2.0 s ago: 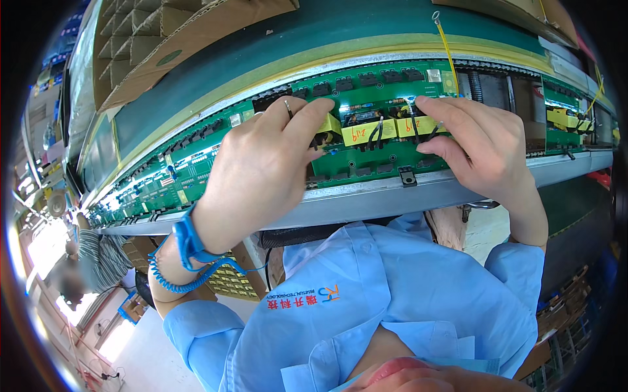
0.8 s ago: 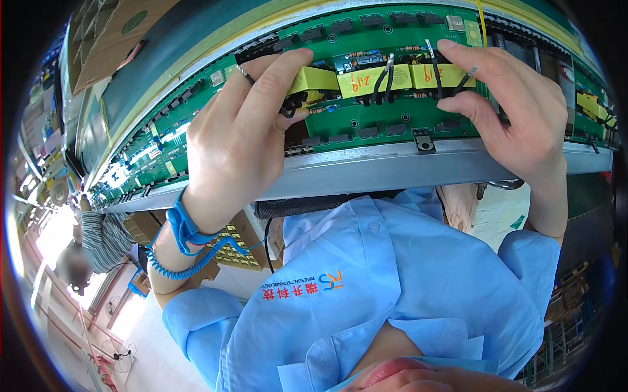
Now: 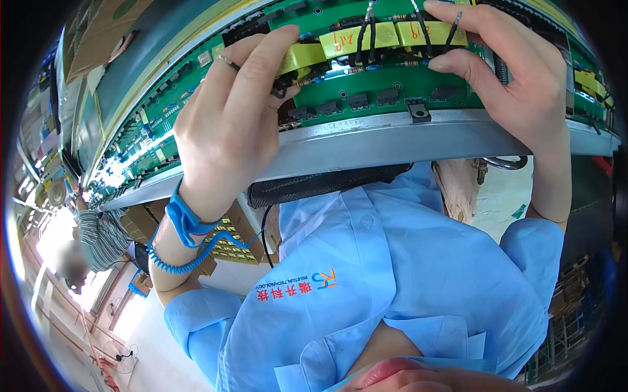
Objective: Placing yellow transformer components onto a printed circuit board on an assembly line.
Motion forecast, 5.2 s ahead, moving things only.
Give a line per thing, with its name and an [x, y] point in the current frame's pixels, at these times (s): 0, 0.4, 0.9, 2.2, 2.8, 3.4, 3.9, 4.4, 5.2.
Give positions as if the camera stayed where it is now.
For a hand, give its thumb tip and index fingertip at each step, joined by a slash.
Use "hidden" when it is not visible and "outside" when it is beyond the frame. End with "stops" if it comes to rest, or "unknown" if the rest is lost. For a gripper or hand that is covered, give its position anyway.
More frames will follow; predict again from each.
green circuit board: [375, 59] [375, 59] [375, 59] [375, 59] [375, 59] [375, 59] [375, 59] [513, 67] [600, 103]
green circuit board: [169, 108] [169, 108] [169, 108] [169, 108] [169, 108] [169, 108] [169, 108] [169, 108] [197, 117]
yellow transformer: [297, 59] [333, 73] [348, 91] [282, 22] [194, 29] [235, 355] [290, 287] hidden hidden
yellow transformer: [430, 34] [432, 33] hidden [438, 58] [431, 38] [434, 31] [438, 12] [554, 63] [554, 63]
left hand: [267, 86]/[300, 36] [258, 88]/[291, 37] [250, 83]/[303, 29] [295, 82]/[315, 33] [332, 64]/[327, 33] [307, 70]/[326, 19] [316, 59]/[349, 9] [430, 71]/outside [253, 96]/[241, 31]
right hand: [438, 61]/[439, 11] [435, 62]/[450, 14] [430, 56]/[446, 12] [447, 78]/[441, 15] [385, 60]/[403, 20] [447, 55]/outside [426, 43]/outside [433, 162]/[423, 135] [563, 130]/[561, 84]

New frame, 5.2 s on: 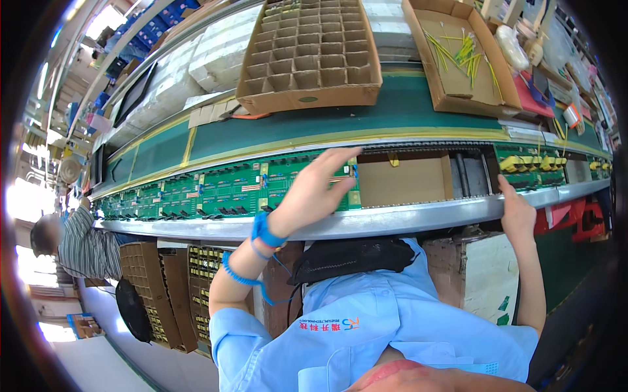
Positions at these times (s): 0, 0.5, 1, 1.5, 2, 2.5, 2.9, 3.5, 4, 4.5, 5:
green circuit board: [531, 169] [553, 166] stops
green circuit board: [309, 183] [311, 181] [367, 176] stops
yellow transformer: hidden hidden hidden hidden outside [205, 91] [226, 121] [324, 171] [327, 173] [329, 175] [356, 175]
yellow transformer: hidden hidden hidden outside outside [402, 64] [400, 89] [391, 94] hidden hidden hidden
left hand: [350, 182]/[360, 149] [288, 199]/[282, 171] [352, 179]/[358, 151] outside outside [192, 78]/[187, 87] [219, 114]/[218, 98] [320, 184]/[317, 154] [323, 185]/[323, 158] [323, 188]/[326, 160] [337, 185]/[357, 161]
right hand: [512, 206]/[503, 177] [534, 178]/[529, 157] [396, 25]/[392, 15] outside outside [394, 42]/[399, 45] [399, 73]/[403, 65] [389, 89]/[393, 72] stops

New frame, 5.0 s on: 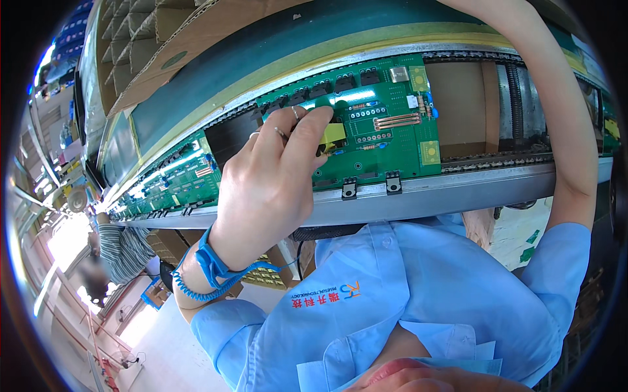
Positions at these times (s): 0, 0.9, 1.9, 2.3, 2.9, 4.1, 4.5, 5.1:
yellow transformer: [329, 135] [415, 132] [417, 124] [412, 127] [399, 123] [392, 131] stops
yellow transformer: hidden [488, 89] [455, 114] [448, 120] [431, 113] [445, 125] stops
left hand: [301, 156]/[324, 114] [372, 151]/[422, 70] [374, 152]/[411, 58] [370, 151]/[408, 60] [380, 138]/[401, 41] unknown
right hand: outside [492, 118]/[476, 62] [478, 135]/[442, 94] [469, 141]/[438, 111] [451, 131]/[428, 97] unknown

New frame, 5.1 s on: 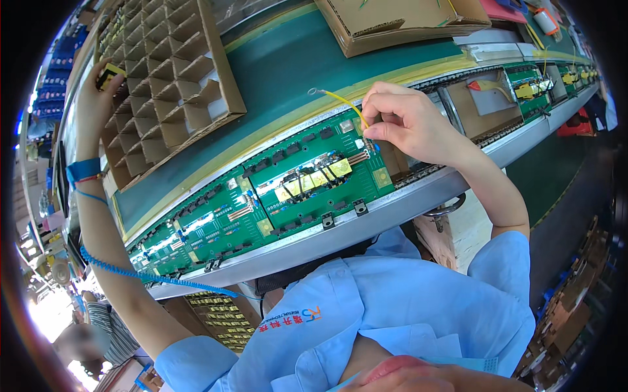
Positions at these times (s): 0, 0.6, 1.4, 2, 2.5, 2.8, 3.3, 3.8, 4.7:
green circuit board: [316, 176] [316, 176] [316, 176] [316, 176] [316, 176] [316, 176] [316, 176] [440, 127] [484, 120]
green circuit board: [224, 221] [224, 221] [224, 221] [224, 221] [224, 221] [224, 221] [224, 221] [224, 221] [213, 231]
yellow transformer: [334, 171] [334, 171] [335, 169] [367, 152] [365, 152] [366, 152] [372, 149] [517, 144] [517, 144]
yellow transformer: [110, 77] [74, 150] [239, 195] [266, 177] [294, 177] [299, 177] [304, 176] [416, 123] [461, 116]
yellow-green wire with ring terminal: [345, 102] [344, 119] [336, 136] [336, 136] [336, 136] [336, 136] [336, 136] [336, 136] hidden
left hand: [117, 72]/[108, 60] [60, 167]/[70, 139] [243, 213]/[228, 173] [267, 200]/[252, 160] [282, 200]/[290, 157] [284, 201]/[298, 162] [292, 197]/[306, 160] [389, 145]/[415, 87] [198, 241]/[178, 220]
right hand: [372, 131]/[374, 125] [370, 134]/[371, 127] [338, 186]/[327, 168] [366, 177]/[360, 156] [364, 176]/[358, 156] [364, 174]/[357, 155] [370, 166]/[364, 151] [397, 197]/[381, 171] [453, 152]/[430, 131]

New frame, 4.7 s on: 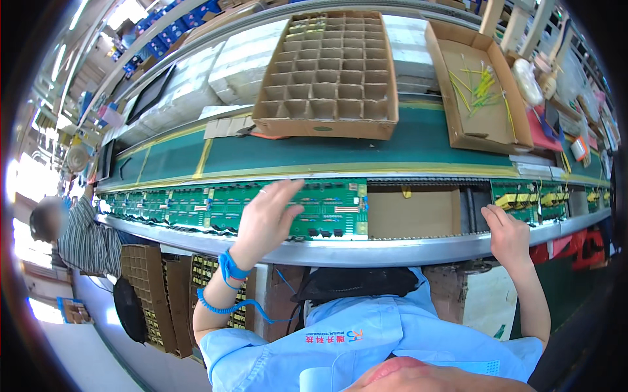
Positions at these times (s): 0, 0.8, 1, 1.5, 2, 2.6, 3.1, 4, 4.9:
green circuit board: [517, 204] [522, 166] stops
green circuit board: [322, 209] [366, 209] stops
cardboard tray with dividers: [329, 73] [329, 73] [329, 73] [359, 61] [360, 77] [339, 87] [357, 139] stops
yellow transformer: hidden hidden hidden hidden [302, 84] [302, 84] [303, 126] [427, 148] [397, 191]
yellow transformer: hidden hidden hidden hidden [289, 84] [289, 84] [283, 129] [261, 107] [234, 106]
left hand: [301, 210]/[303, 182] [299, 138]/[305, 106] [275, 49]/[261, 40] [294, 40]/[297, 53] [254, 62]/[271, 64] [255, 134]/[254, 138] [284, 120]/[273, 124] [273, 108]/[266, 104] [263, 117]/[253, 90]
right hand: [494, 226]/[485, 206] [198, 328]/[237, 269] [261, 140]/[275, 130] [308, 95]/[325, 87] [339, 131]/[343, 130] [376, 129]/[379, 125] [300, 112]/[307, 108] [424, 139]/[423, 129] [406, 202]/[394, 179]

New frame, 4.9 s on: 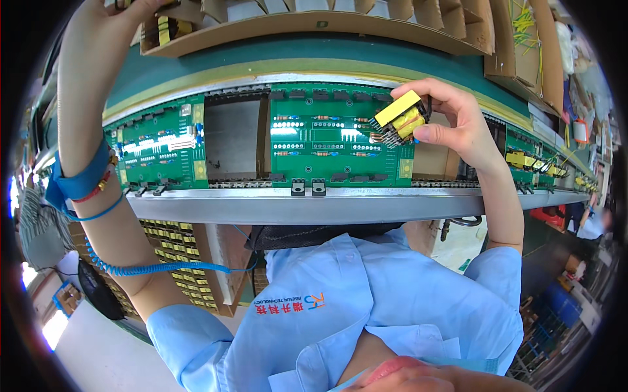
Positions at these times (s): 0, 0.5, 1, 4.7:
yellow transformer: [400, 118] [405, 132] [404, 117] [379, 142]
yellow transformer: [132, 4] hidden hidden [336, 141]

